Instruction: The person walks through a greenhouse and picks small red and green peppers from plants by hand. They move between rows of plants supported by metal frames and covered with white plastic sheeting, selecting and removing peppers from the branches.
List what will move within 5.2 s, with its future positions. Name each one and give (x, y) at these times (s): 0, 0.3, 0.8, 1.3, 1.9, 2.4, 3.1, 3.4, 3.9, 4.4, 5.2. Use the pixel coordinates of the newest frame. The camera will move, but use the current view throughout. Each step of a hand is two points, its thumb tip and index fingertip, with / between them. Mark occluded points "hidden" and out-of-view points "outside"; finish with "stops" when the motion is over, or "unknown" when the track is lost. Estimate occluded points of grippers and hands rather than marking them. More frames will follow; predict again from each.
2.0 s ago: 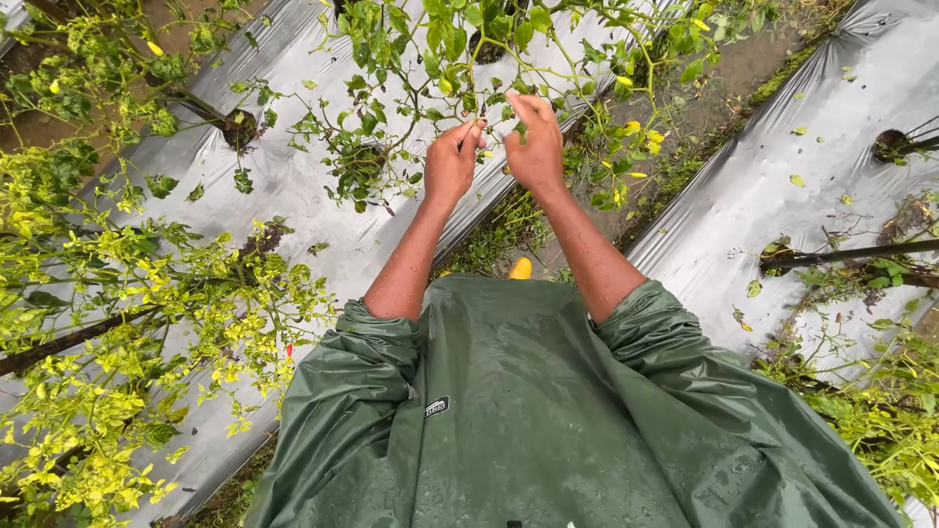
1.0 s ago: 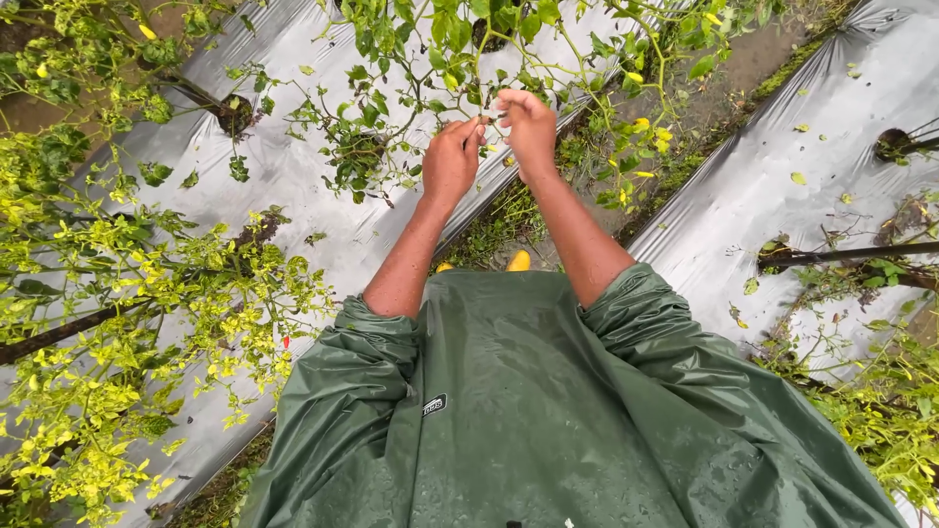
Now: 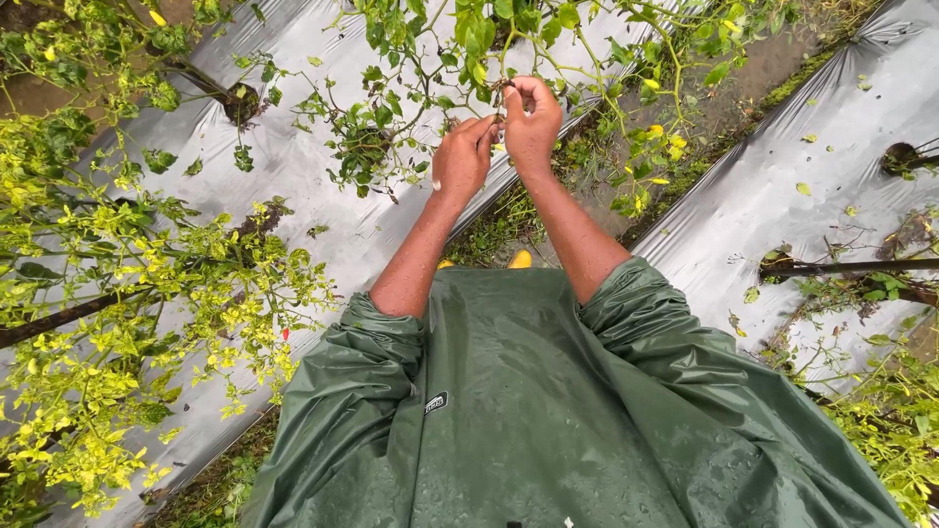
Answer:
leafy pepper plant branch: (481, 56) (481, 58) (480, 60) (479, 53) (469, 55) (461, 30) (447, 44) (466, 51) (456, 43) (464, 50) (459, 37)
left hand: (492, 129)/(500, 122) (494, 130)/(499, 120) (496, 136)/(500, 125) (478, 125)/(482, 113) (467, 119)/(477, 105) (452, 96)/(447, 66) (452, 86)/(445, 90) (446, 81)/(444, 77) (467, 88)/(466, 79) (508, 97)/(503, 102) (488, 107)/(488, 103)
right hand: (512, 87)/(506, 89) (513, 89)/(506, 90) (515, 95)/(515, 105) (500, 101)/(502, 98) (533, 86)/(541, 75) (538, 46)/(529, 34) (520, 68)/(521, 54) (516, 39)/(515, 29) (480, 40)/(490, 14) (492, 28)/(486, 39) (503, 95)/(495, 95)

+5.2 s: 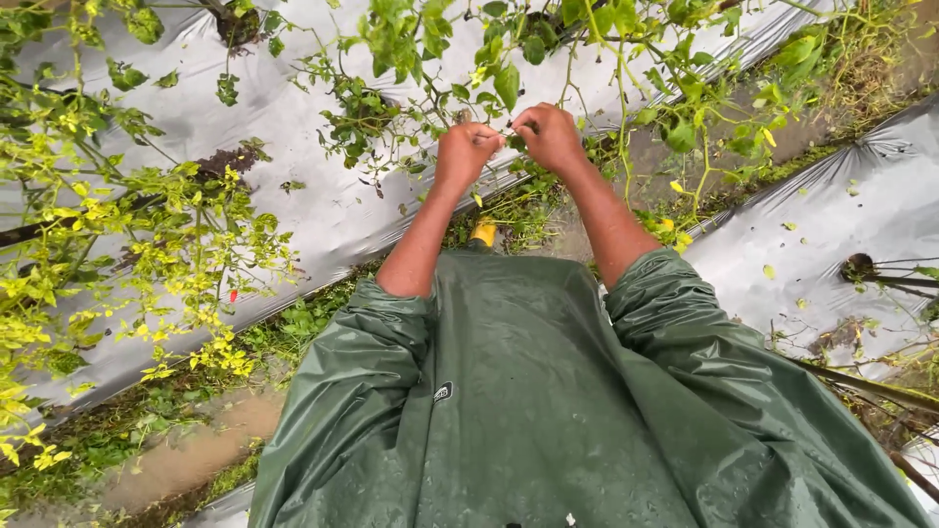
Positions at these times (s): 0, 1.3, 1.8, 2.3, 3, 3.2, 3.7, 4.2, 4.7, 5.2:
leafy pepper plant branch: (491, 62) (427, 42) (446, 70) (450, 71) (458, 69) (458, 66) (454, 77) (446, 72) (436, 59) (430, 46)
left hand: (501, 140)/(502, 136) (402, 74)/(392, 52) (426, 115)/(418, 96) (430, 128)/(420, 103) (420, 110)/(423, 102) (434, 122)/(432, 108) (423, 117)/(428, 106) (406, 102)/(402, 92) (391, 107)/(391, 97) (468, 149)/(463, 136)
right hand: (520, 130)/(511, 128) (493, 135)/(483, 133) (442, 111)/(435, 111) (446, 114)/(441, 114) (445, 118)/(445, 111) (447, 118)/(440, 110) (461, 131)/(453, 116) (522, 188)/(515, 178) (545, 167)/(543, 161) (532, 159)/(524, 158)

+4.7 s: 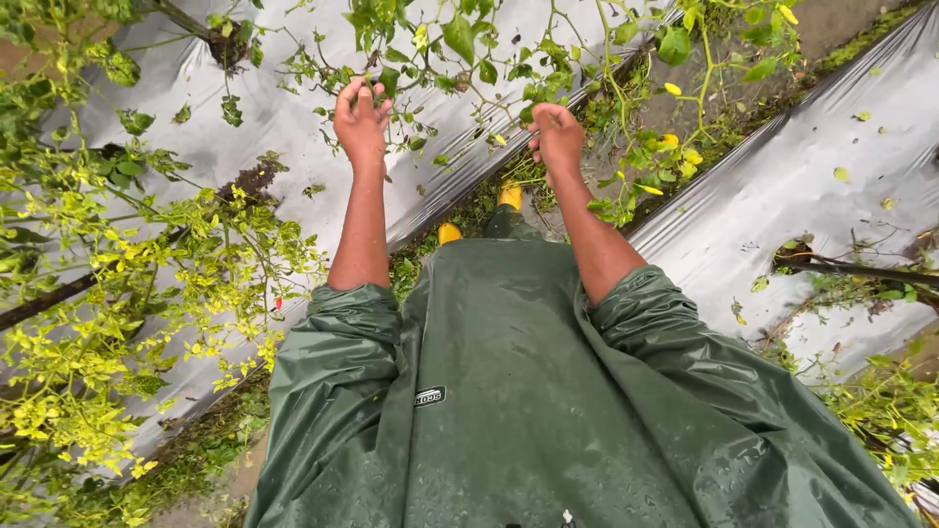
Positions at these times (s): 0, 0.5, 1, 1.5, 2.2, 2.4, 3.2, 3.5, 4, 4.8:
leafy pepper plant branch: (389, 26) outside stops
left hand: (364, 90)/(363, 80) (452, 114)/(444, 102) (479, 131)/(472, 116) (471, 142)/(461, 126) (434, 186)/(435, 177) (399, 194)/(397, 184) (391, 162)/(383, 157) (374, 170)/(369, 162) (376, 181)/(361, 171) (395, 173)/(386, 170)
right hand: (538, 114)/(534, 109) (521, 109)/(512, 110) (597, 108)/(587, 98) (570, 81)/(571, 97) (693, 173)/(712, 163) (663, 167)/(669, 169) (430, 176)/(425, 176) (404, 139)/(397, 124) (417, 144)/(414, 136) (408, 181)/(408, 182)

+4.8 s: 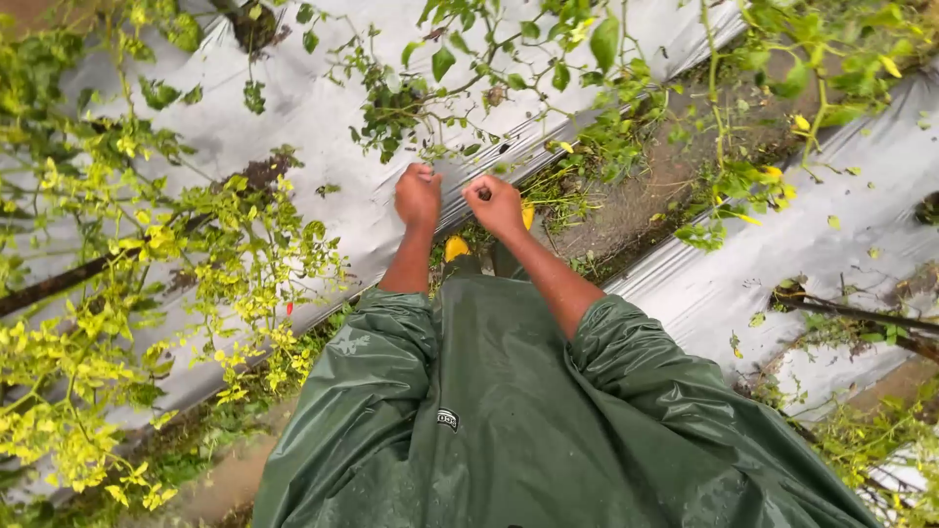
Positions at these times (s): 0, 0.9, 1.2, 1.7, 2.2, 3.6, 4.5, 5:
left hand: (440, 180)/(431, 176) (418, 189)/(415, 190) (427, 193)/(421, 195) (455, 187)/(461, 191) (533, 173)/(535, 174) (885, 218)/(887, 212) outside outside
right hand: (466, 190)/(465, 191) (531, 232)/(527, 228) (562, 245)/(553, 241) (626, 269)/(618, 257) (715, 269)/(708, 260) (893, 281)/(899, 272) outside outside

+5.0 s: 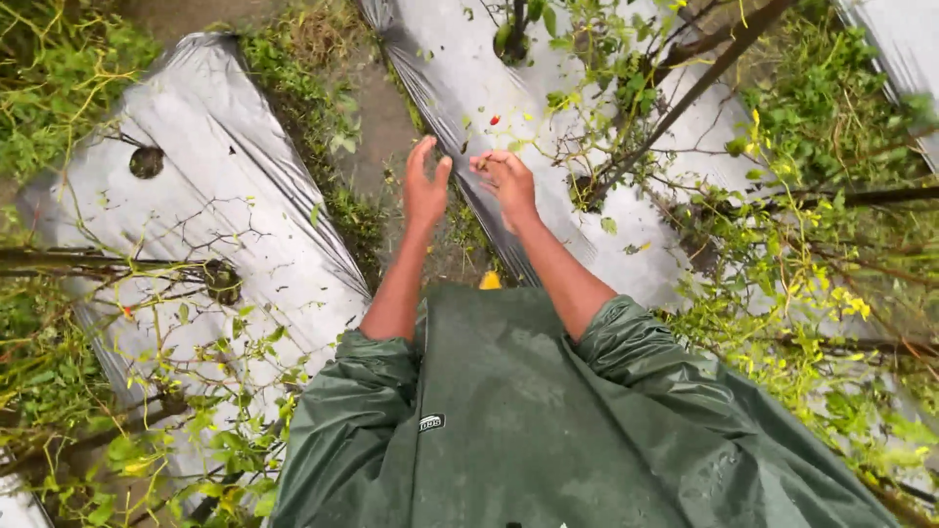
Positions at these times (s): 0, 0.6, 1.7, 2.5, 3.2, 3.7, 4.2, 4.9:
thin twig with small red pepper: (519, 138) (507, 141) (502, 176) (480, 164) (483, 102) (494, 76) (488, 62) (488, 62)
left hand: (446, 158)/(435, 139) (473, 149)/(480, 147) (442, 188)/(459, 189) (467, 170)/(471, 171) (460, 139)/(471, 142) (459, 127)/(475, 129) (453, 98)/(468, 101) (438, 82)/(449, 81)
right hand: (490, 162)/(484, 157) (486, 166)/(479, 159) (495, 188)/(488, 183) (450, 203)/(457, 194) (595, 4)/(600, 10) outside (599, 6)/outside (652, 48)/(660, 44)

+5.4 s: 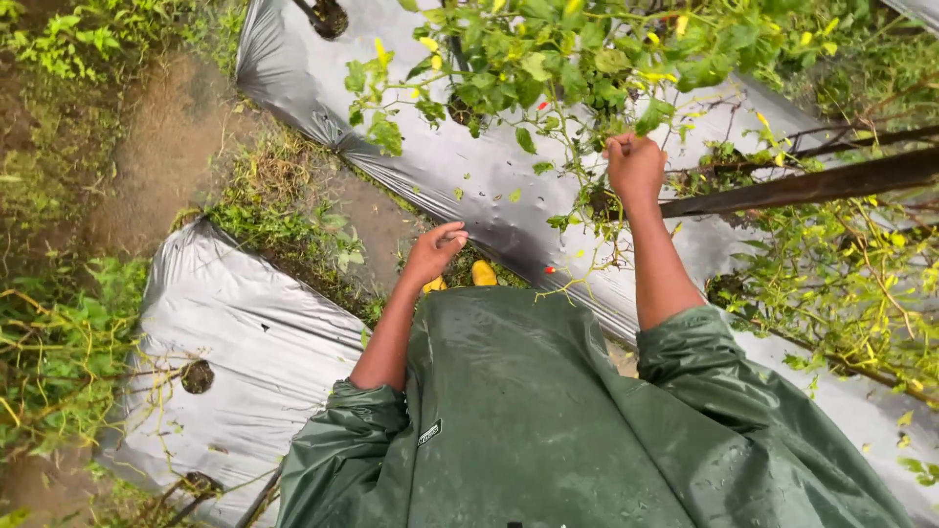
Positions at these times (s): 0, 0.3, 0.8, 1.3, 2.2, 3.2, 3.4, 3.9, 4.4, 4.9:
left hand: (464, 239)/(461, 222) (437, 241)/(433, 226) (367, 247)/(363, 235) (238, 222)/(240, 211) (91, 98)/(98, 98) outside outside outside outside outside
right hand: (608, 143)/(608, 148) (570, 154)/(564, 151) (411, 225)/(395, 220) (256, 219)/(251, 220) (115, 57)/(113, 63) outside outside outside outside outside

